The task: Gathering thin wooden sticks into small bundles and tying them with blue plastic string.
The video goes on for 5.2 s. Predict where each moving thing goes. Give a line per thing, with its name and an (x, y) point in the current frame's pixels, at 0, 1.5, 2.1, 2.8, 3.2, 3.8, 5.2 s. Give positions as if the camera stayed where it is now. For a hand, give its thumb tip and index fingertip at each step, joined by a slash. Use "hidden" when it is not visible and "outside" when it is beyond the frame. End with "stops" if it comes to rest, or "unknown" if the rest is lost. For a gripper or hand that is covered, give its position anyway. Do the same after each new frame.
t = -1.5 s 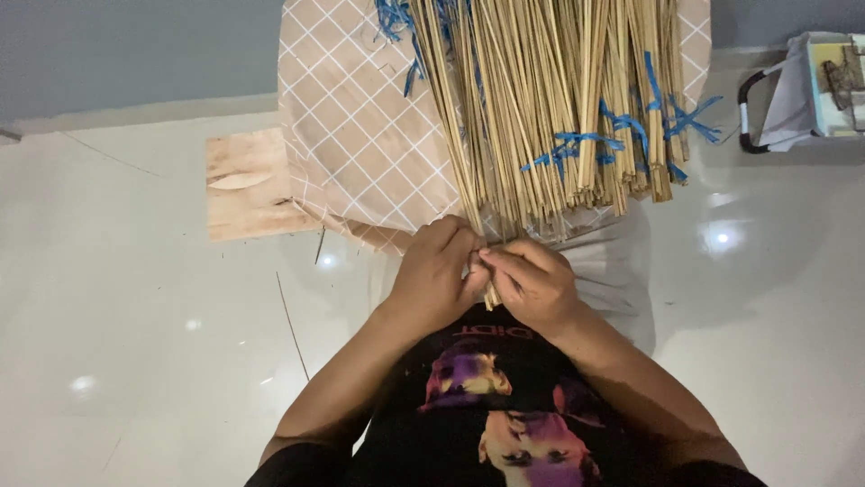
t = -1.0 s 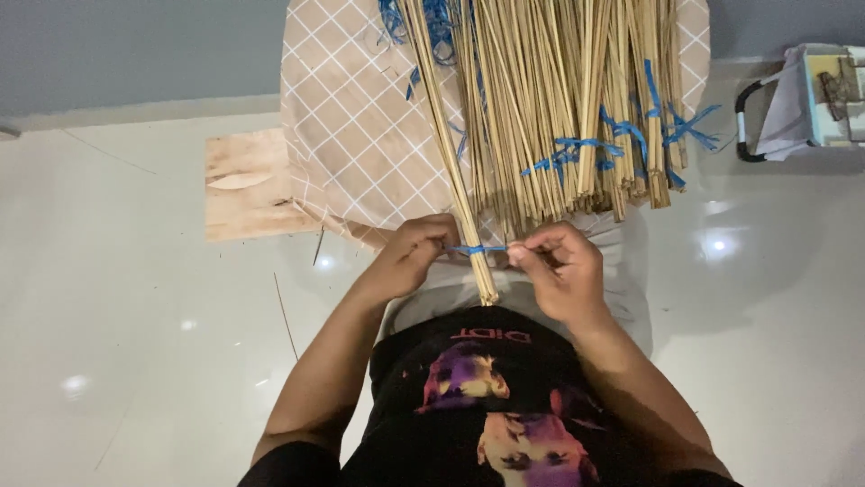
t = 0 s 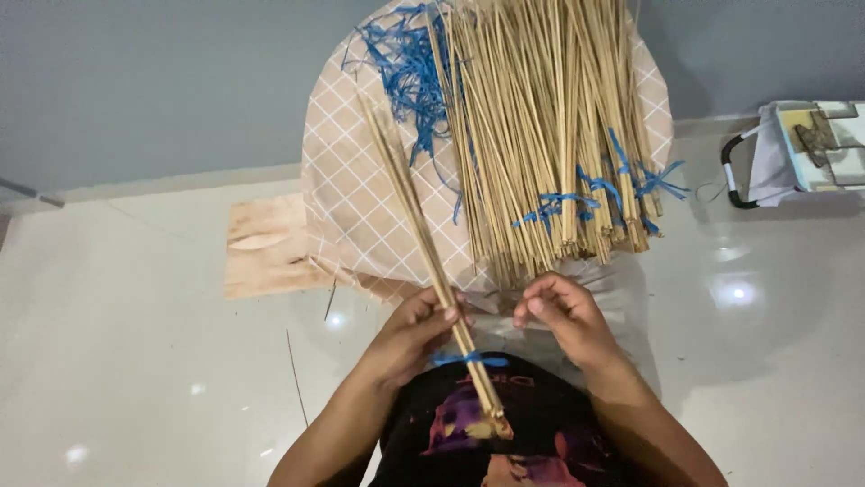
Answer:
stick bundle tied with blue string: (432, 264) (299, 136) (483, 111) (611, 130) hidden hidden hidden
left hand: (459, 309)/(468, 299) (414, 219)/(406, 200) (481, 245)/(498, 232) (460, 235)/(470, 234) (459, 232)/(467, 233) (463, 242)/(471, 240) (447, 186)/(444, 201)
right hand: (531, 300)/(525, 297) (516, 306)/(521, 288) (594, 251)/(590, 214) (608, 202)/(630, 184) (692, 113)/(673, 109) (612, 133)/(613, 116) (671, 121)/(655, 107)

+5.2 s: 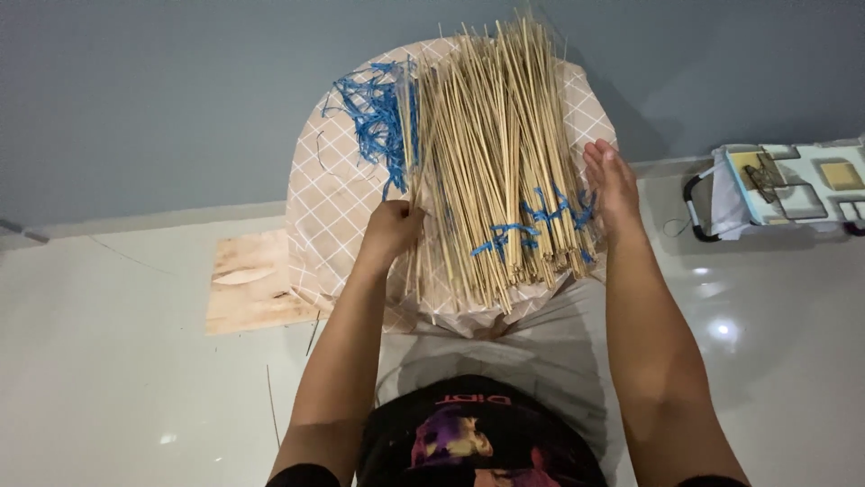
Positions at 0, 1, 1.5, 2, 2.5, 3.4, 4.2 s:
bunch of thin wooden sticks: (412, 176) (397, 119) (281, 74) (213, 50) (279, 180) (385, 169) (596, 120)
left hand: (421, 214)/(419, 228) (354, 172)/(354, 149) (248, 77)/(243, 66) (165, 55)/(161, 42) (329, 252)/(350, 276) (421, 225)/(428, 251) (476, 278)/(467, 253)
right hand: (613, 151)/(601, 140) (606, 151)/(597, 140) (601, 154)/(591, 144) (605, 153)/(595, 145) (688, 153)/(671, 154) (617, 335)/(616, 324) (503, 205)/(486, 224)

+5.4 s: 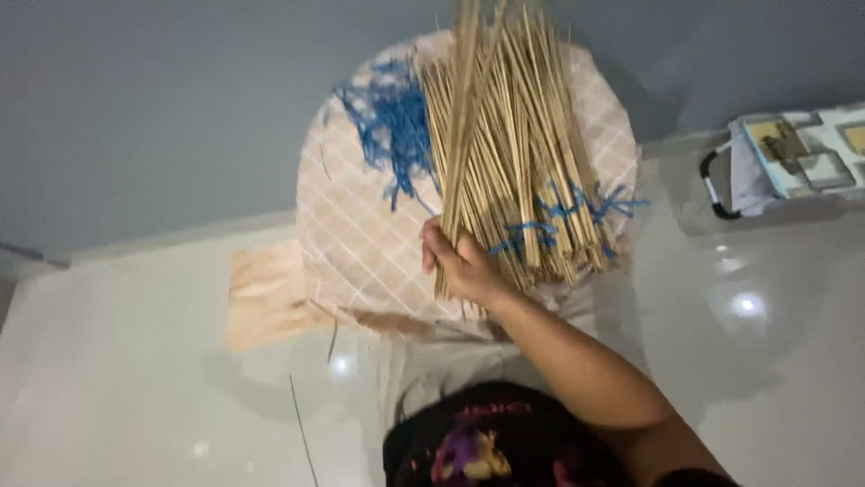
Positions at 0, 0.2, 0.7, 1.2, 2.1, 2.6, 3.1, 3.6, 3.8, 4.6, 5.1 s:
bunch of thin wooden sticks: (459, 149) (463, 163) (453, 179) (444, 199) (447, 202) (437, 209) (438, 199) (403, 211) (381, 212) (383, 205) (365, 202)
left hand: (196, 439)/(187, 457) (287, 376)/(277, 389) (450, 236)/(459, 225) (446, 239)/(444, 224) (436, 231)/(437, 228) (424, 236)/(428, 219) (458, 249)/(452, 247) (419, 233)/(430, 240) (400, 230)/(412, 240) (412, 235)/(425, 248) (401, 232)/(422, 239)
right hand: (429, 237)/(421, 248) (441, 224)/(424, 238) (448, 243)/(461, 265) (440, 253)/(465, 290) (444, 252)/(454, 298) (457, 252)/(440, 257) (461, 262)/(457, 266) (481, 248)/(463, 258) (486, 247)/(469, 249) (480, 248)/(454, 252) (459, 269)/(448, 258)

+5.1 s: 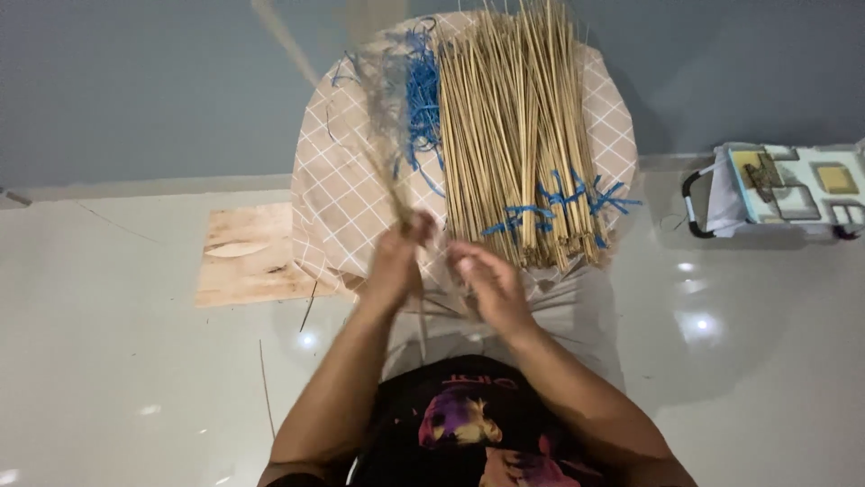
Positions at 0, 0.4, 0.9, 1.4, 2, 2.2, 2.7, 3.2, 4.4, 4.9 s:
bunch of thin wooden sticks: (385, 176) (307, 126) (329, 146) (355, 148) (400, 168) (316, 160) (290, 135) (275, 150) (623, 176) (634, 160)
left hand: (418, 212)/(435, 222) (392, 176)/(391, 204) (405, 203)/(408, 234) (416, 209)/(413, 242) (464, 226)/(474, 239) (418, 209)/(424, 196) (412, 214)/(415, 236) (406, 208)/(413, 235) (480, 266)/(469, 254) (470, 277)/(452, 216)
right hand: (468, 257)/(457, 245) (490, 250)/(482, 248) (460, 264)/(473, 271) (494, 250)/(506, 255) (464, 264)/(461, 272) (461, 252)/(469, 256) (452, 251)/(460, 256) (479, 258)/(492, 259) (510, 215)/(495, 210) (536, 199)/(510, 229)

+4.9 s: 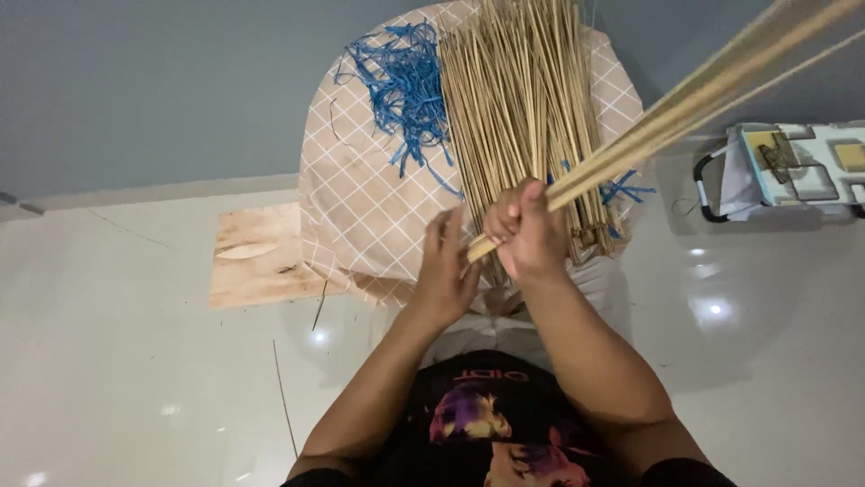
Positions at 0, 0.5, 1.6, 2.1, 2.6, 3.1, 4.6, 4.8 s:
bunch of thin wooden sticks: (649, 135) (419, 143) (236, 218) (235, 251) (243, 212) (251, 274) (348, 304) (336, 293)
left hand: (482, 265)/(461, 204) (455, 253)/(407, 188) (357, 220)/(375, 256) (373, 220)/(405, 260) (409, 244)/(414, 265) (390, 237)/(414, 270) (450, 293)/(443, 280) (440, 276)/(439, 273)
right hand: (547, 181)/(522, 214) (417, 231)/(435, 236) (436, 277)/(448, 283) (502, 203)/(464, 202) (461, 287)/(448, 294) (495, 228)/(470, 236) (458, 290)/(463, 282) (470, 269)/(466, 256)

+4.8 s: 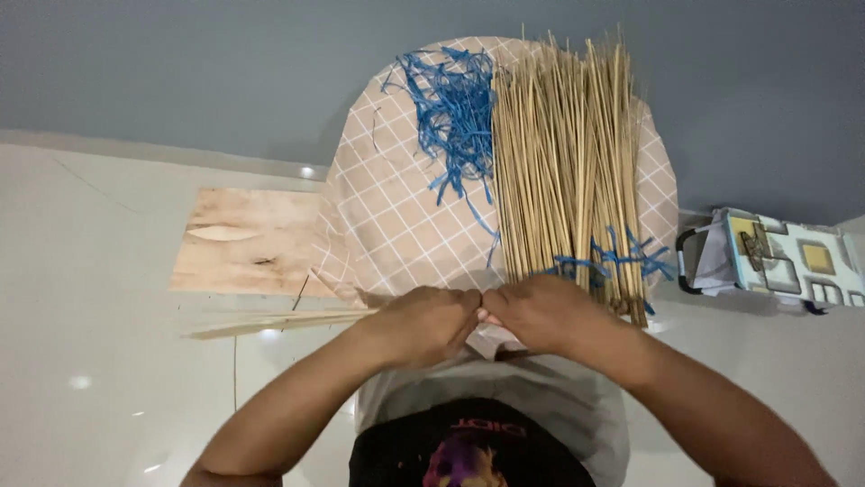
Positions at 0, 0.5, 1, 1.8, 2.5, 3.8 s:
bunch of thin wooden sticks: (354, 317) (367, 266) (369, 261) (469, 305) (490, 311) (447, 350)
piece of blue plastic string: hidden hidden hidden (543, 171) (543, 273) (541, 307)
left hand: (475, 319)/(468, 312) (470, 242)/(470, 245) (480, 236)/(470, 238) (557, 303)/(537, 313) (577, 282)/(613, 234) (547, 311)/(551, 290)
right hand: (501, 314)/(496, 298) (521, 74)/(516, 63) (494, 44)/(492, 47) (559, 149)/(545, 142) (582, 267)/(573, 262) (530, 343)/(521, 340)

